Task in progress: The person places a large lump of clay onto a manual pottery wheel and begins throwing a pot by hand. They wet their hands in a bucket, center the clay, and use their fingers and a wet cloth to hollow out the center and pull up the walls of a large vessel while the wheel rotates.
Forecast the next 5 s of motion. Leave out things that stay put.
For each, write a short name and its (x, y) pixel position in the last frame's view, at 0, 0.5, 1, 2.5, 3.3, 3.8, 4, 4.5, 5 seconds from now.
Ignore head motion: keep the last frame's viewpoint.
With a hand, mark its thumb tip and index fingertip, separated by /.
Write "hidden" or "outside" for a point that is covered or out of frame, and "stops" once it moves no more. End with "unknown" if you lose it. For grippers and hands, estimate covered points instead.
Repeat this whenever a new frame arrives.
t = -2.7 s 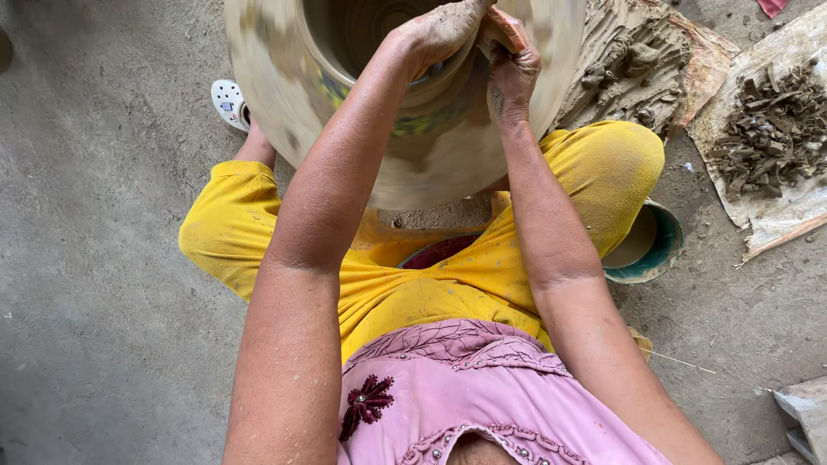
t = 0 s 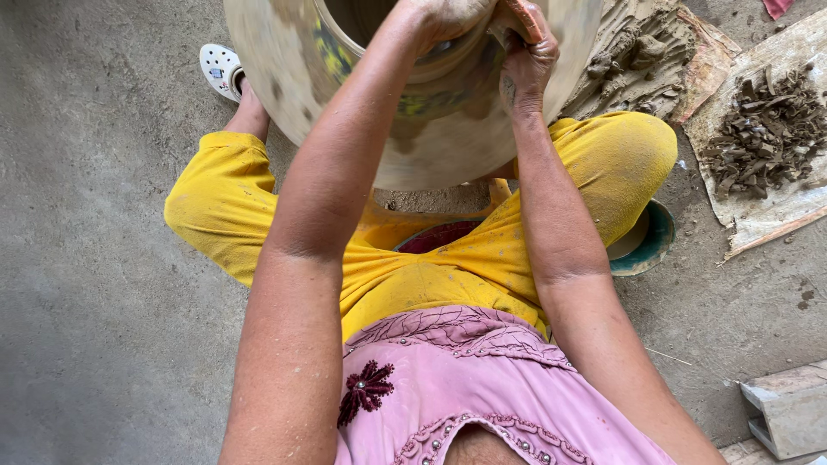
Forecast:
wet clay pot: (403, 19) (415, 25) (409, 20) (411, 26) (414, 19) (407, 2) stops
right hand: (507, 29)/(509, 5) (506, 37)/(519, 4) (501, 44)/(516, 9) (509, 50)/(508, 28) (513, 52)/(509, 28) (517, 24)/outside (513, 24)/outside (511, 21)/outside (508, 19)/outside

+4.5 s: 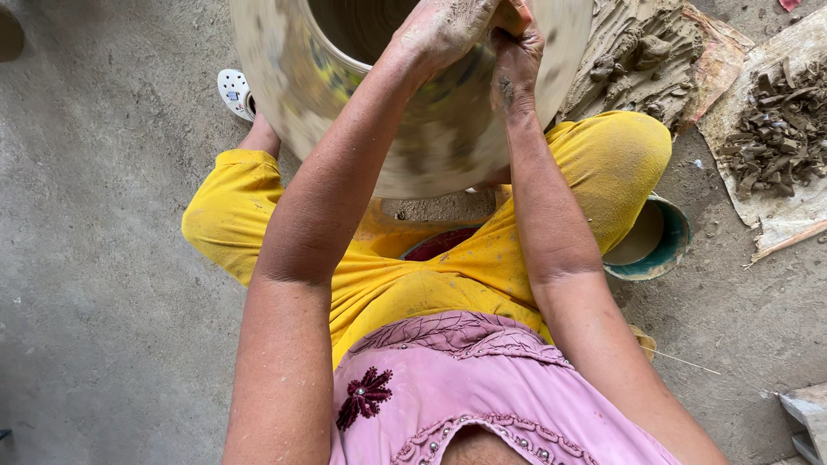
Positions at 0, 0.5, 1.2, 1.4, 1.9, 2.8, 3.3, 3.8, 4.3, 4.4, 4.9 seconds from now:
wet clay pot: (394, 21) (388, 22) (383, 27) (382, 27) (381, 31) (382, 34) (384, 36) (402, 37) (409, 24) (404, 28) (383, 31)
flat orange pottery scraper: (512, 15) (512, 15) (513, 16) (513, 13) (508, 21) (510, 21) (501, 19) (505, 20) (513, 8) (506, 12) (482, 25)
left hand: outside/(503, 0) (510, 0)/(501, 4) (508, 1)/(498, 11) outside/(501, 11) outside/(505, 17) outside/(499, 18) outside/(486, 22) (381, 25)/(378, 12) (400, 194)/(373, 182) (431, 227)/(420, 208) (447, 240)/(451, 213)
right hand: (494, 28)/(502, 1) (490, 27)/outside (490, 19)/(491, 5) (489, 19)/(491, 6) (487, 23)/(487, 12) (488, 27)/(488, 23) (481, 30)/(483, 14) (490, 34)/(503, 2) (494, 28)/outside (494, 33)/outside (461, 49)/(482, 2)

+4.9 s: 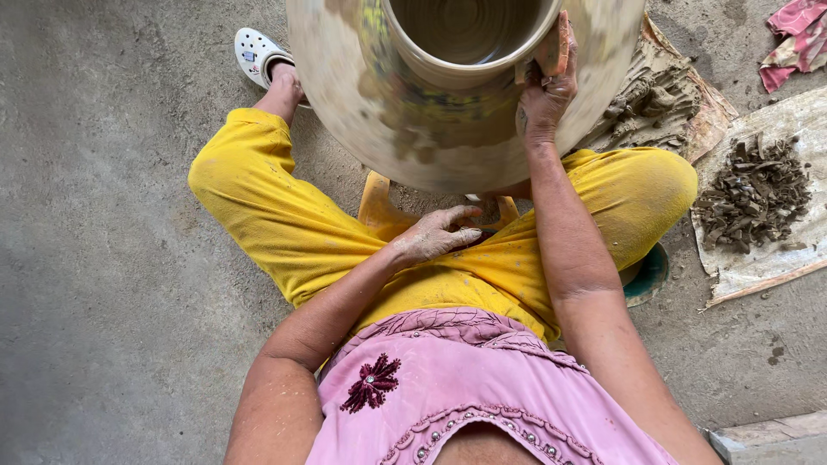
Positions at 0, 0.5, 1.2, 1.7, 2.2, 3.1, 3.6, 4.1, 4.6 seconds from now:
round pottery wheel: (465, 45) (465, 45) (468, 51) (503, 65) (499, 89) (401, 5) (398, 12) (386, 7) (416, 2)
wet clay pot: (470, 26) (483, 37) stops
flat orange pottery scraper: (552, 46) (790, 164) hidden hidden hidden hidden hidden hidden hidden
left hand: (477, 236)/(481, 212) (468, 232)/(473, 207) (322, 69)/(284, 47) (338, 41)/(312, 37) (342, 85)/(318, 78) (325, 89)/(372, 81) (374, 81)/(409, 84) (369, 73)/(399, 79) (324, 105)/(355, 100)
right hand: (524, 64)/(561, 26) (782, 166)/(801, 151) (625, 252)/(632, 251) (758, 250)/(778, 235) (748, 238)/(763, 226) (547, 324)/(547, 322) (533, 351)/(543, 356) (545, 384)/(547, 384) (676, 438)/(696, 438)

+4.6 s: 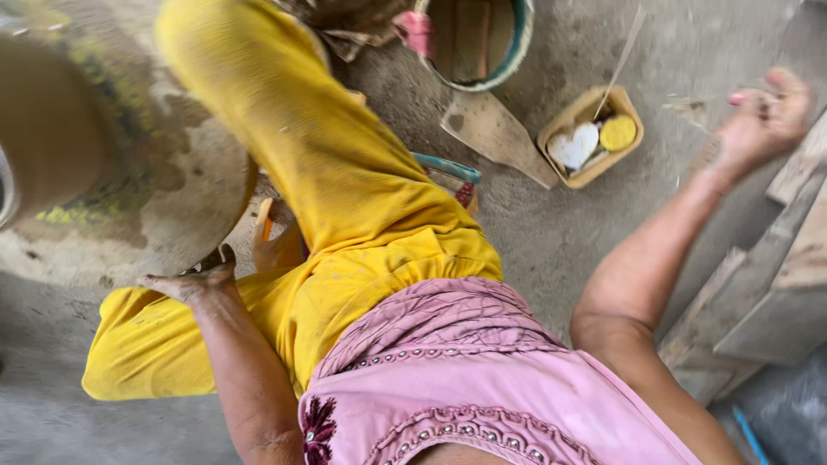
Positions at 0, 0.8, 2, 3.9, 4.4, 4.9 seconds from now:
round pottery wheel: (90, 142) outside stops
thin cutting string: hidden outside (45, 289) hidden hidden hidden
left hand: (144, 280)/(168, 241) (46, 423)/outside outside unknown
right hand: (752, 99)/(770, 75) outside (139, 244)/(146, 242) unknown

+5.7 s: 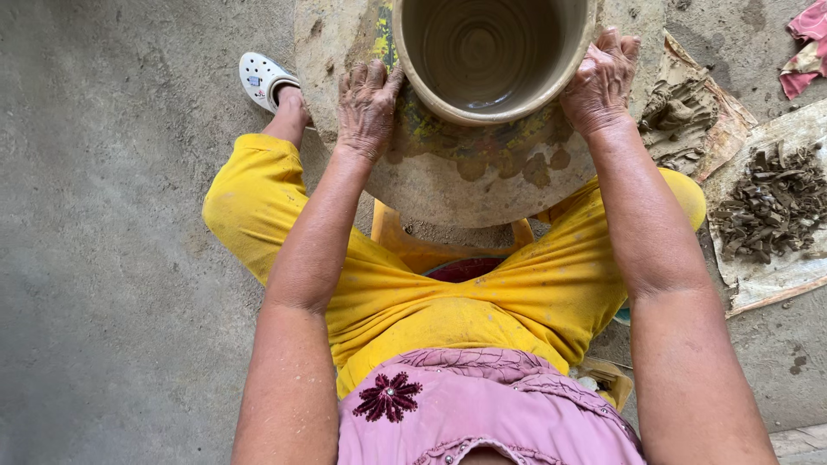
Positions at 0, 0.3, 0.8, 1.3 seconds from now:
thin cutting string: hidden hidden (441, 114) (466, 204)
left hand: (383, 93)/(401, 62) (402, 121)/(409, 78) (402, 167)/(421, 136) (368, 201)/(388, 191)
right hand: (567, 63)/(565, 64) (577, 77)/(561, 72) (572, 116)/(544, 95) (571, 216)/(555, 204)

